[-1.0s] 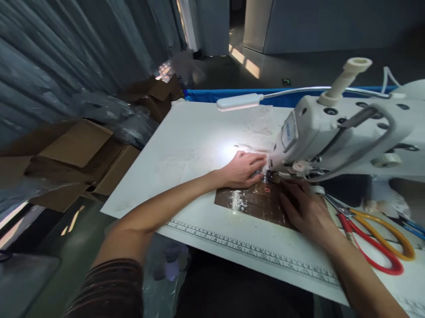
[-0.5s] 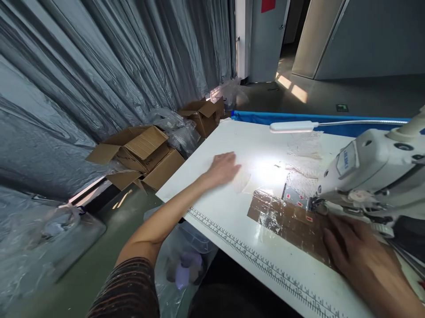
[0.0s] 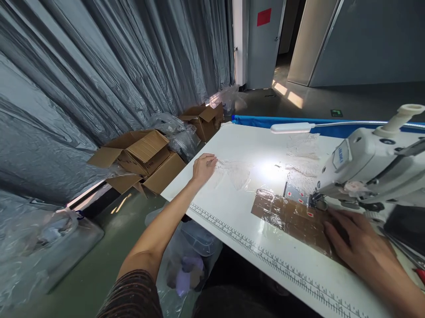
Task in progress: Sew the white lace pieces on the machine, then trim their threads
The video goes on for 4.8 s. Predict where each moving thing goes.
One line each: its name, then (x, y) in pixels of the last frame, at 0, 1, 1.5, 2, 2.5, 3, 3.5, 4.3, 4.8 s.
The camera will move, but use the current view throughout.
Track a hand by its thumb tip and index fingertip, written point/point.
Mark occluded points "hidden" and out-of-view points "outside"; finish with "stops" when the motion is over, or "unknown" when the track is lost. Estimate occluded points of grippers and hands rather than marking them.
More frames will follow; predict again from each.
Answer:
white lace piece: (232, 172) (316, 218) (323, 216) (328, 214) (313, 213) (306, 213) (293, 235) (306, 214) (312, 217)
left hand: (215, 160)/(218, 161) (291, 201)/(284, 200) (296, 222)/(302, 212) (301, 215)/(299, 209) (290, 197)/(288, 195) (293, 213)/(287, 211) (298, 226)/(314, 210) (304, 170)/(305, 175) (272, 164)/(275, 165)
right hand: (329, 225)/(325, 213) (339, 222)/(336, 229) (351, 234)/(342, 228) unknown

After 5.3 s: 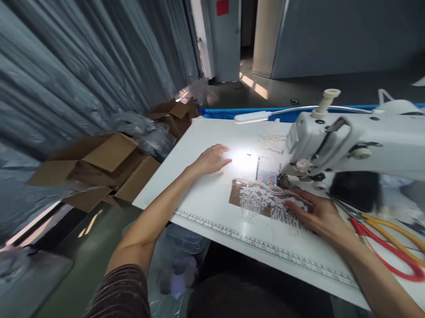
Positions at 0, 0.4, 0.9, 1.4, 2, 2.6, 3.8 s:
white lace piece: (267, 201) (250, 196) (247, 189) (180, 160) (256, 223) (260, 198) (258, 196)
left hand: (229, 161)/(230, 153) (192, 160)/(189, 156) (189, 160)/(188, 163) (184, 149)/(183, 151) (258, 208)/(247, 201) (263, 186)/(255, 183) (260, 195)/(257, 181)
right hand: (287, 202)/(284, 193) (267, 204)/(264, 193) (217, 195)/(211, 186) (222, 179)/(214, 167) (277, 234)/(277, 233) (277, 196)/(281, 200) (282, 188)/(279, 184)

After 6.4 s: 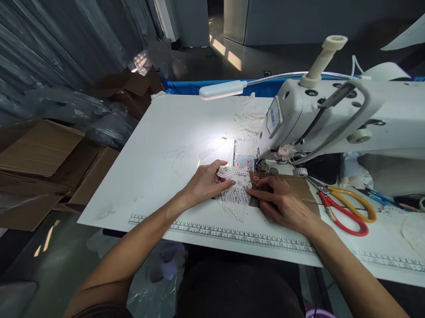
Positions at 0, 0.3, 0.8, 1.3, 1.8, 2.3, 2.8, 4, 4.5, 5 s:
left hand: (236, 183)/(229, 166) (230, 180)/(229, 168) (232, 176)/(227, 174) (248, 200)/(250, 180) (241, 229)/(240, 219) (241, 219)/(239, 218) (242, 217)/(242, 215) (244, 218)/(242, 215) (245, 223)/(248, 198) (248, 207)/(249, 194)
right hand: (261, 202)/(246, 194) (261, 202)/(245, 194) (260, 200)/(245, 192) (261, 202)/(246, 196) (268, 191)/(251, 181) (262, 193)/(247, 182) (264, 195)/(249, 187) (263, 203)/(247, 196) stops

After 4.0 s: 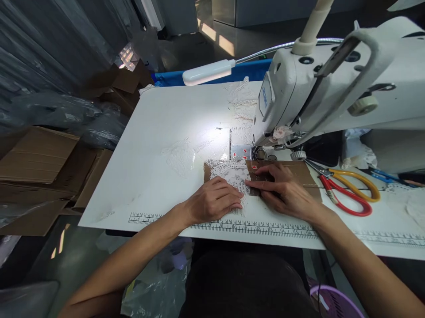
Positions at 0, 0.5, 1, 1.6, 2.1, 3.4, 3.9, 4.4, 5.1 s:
white lace piece: (230, 175) (230, 172) (232, 173) (238, 179) (241, 177) (242, 174) (246, 170) (240, 168) (246, 173)
left hand: (243, 208)/(241, 205) (244, 213)/(246, 188) (247, 197)/(248, 183) (247, 181)/(247, 167) (248, 171)/(253, 160) (249, 174)/(252, 166) (252, 170)/(251, 158) (243, 144)/(244, 140) (249, 175)/(245, 177)
right hand: (262, 191)/(245, 186) (260, 191)/(244, 185) (260, 190)/(244, 183) (260, 188)/(245, 180) (264, 182)/(250, 171) (262, 180)/(252, 169) (263, 175)/(253, 163) (270, 181)/(259, 165) (258, 191)/(255, 176)

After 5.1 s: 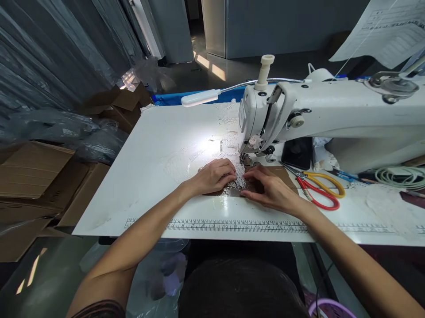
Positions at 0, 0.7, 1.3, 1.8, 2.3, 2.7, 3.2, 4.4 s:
white lace piece: (234, 177) (234, 177) (233, 169) (234, 168) (231, 162) (229, 159) (227, 159) (225, 153)
left hand: (236, 178)/(234, 181) (238, 173)/(238, 174) (238, 185)/(238, 186) (239, 184)/(237, 187) (240, 189)/(236, 187) (237, 188)/(240, 180) (239, 190)/(240, 175) (240, 188)/(241, 162)
right hand: (245, 192)/(243, 179) (249, 194)/(237, 185) (254, 175)/(242, 169) (254, 177)/(241, 173) (252, 179)/(241, 175) (250, 175)/(241, 168) (249, 176)/(241, 168) (258, 158)/(251, 165)

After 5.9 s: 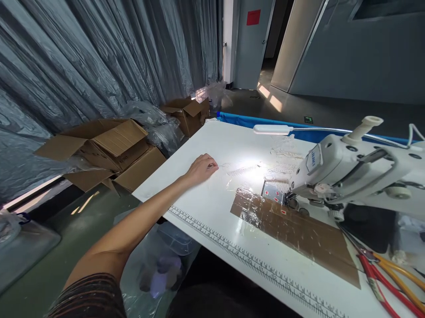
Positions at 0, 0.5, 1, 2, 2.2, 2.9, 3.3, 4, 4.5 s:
white lace piece: (236, 173) (249, 213) (279, 269) (303, 220) (301, 219) (296, 213) (273, 207) (287, 214) (290, 215)
left hand: (218, 169)/(216, 169) (252, 216)/(255, 212) (273, 250)/(277, 253) (268, 228)/(277, 220) (273, 232)/(276, 216) (278, 234)/(282, 206) (264, 209)/(261, 189) (268, 208)/(262, 189) (263, 211)/(262, 192)

